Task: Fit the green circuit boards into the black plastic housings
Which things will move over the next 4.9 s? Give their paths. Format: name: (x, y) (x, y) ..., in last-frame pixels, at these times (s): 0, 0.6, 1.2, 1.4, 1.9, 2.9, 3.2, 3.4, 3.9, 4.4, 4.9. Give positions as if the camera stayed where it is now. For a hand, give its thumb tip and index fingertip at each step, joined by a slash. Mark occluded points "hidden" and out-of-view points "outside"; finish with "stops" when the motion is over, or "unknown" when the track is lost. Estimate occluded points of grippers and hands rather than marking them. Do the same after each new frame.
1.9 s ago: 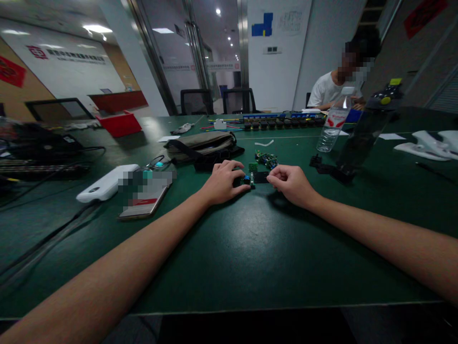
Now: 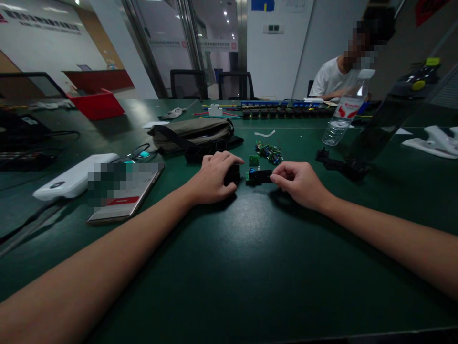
left hand: (234, 184)/(243, 167) (251, 189)/(252, 165) (255, 186)/(255, 171) (256, 186)/(256, 170) (255, 187)/(256, 170) (252, 187)/(253, 171) (252, 186)/(252, 170) (251, 185)/(251, 168) stops

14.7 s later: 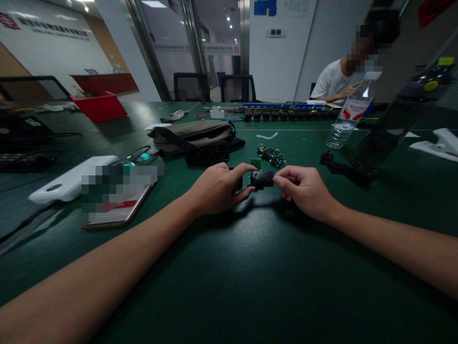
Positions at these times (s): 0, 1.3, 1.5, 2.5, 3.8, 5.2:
black plastic housing box: (237, 184) (237, 184) (237, 184) (236, 174) stops
left hand: (251, 188)/(254, 171) (253, 189)/(255, 174) (253, 189)/(255, 174) (235, 183)/(238, 168) stops

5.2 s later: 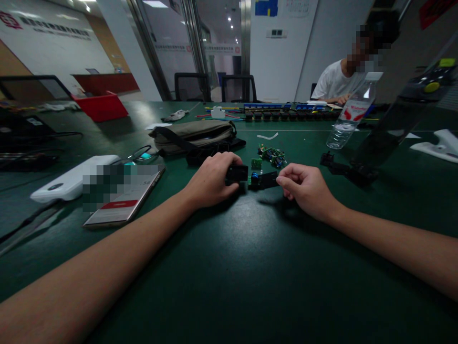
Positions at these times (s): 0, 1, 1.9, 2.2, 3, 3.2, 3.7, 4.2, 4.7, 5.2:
black plastic housing box: (237, 174) (238, 174) (237, 174) (237, 174) (236, 178) (236, 179) (236, 179) (235, 179) (238, 185) (238, 185)
left hand: (237, 184)/(241, 167) (237, 184)/(240, 168) (238, 184)/(240, 168) (238, 184)/(240, 168) (238, 186)/(239, 170) (238, 186)/(239, 171) (238, 187)/(239, 172) (239, 186)/(238, 172) (258, 198)/(256, 177) (254, 190)/(257, 177)

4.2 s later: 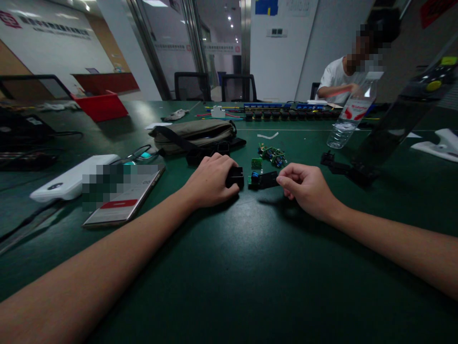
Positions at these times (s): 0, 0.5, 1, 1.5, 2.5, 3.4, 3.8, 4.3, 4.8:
left hand: (239, 185)/(238, 171) (258, 197)/(256, 176) (254, 190)/(257, 177) stops
right hand: (275, 180)/(280, 184) (273, 180)/(277, 184) (272, 183)/(273, 187) (271, 182)/(271, 189) stops

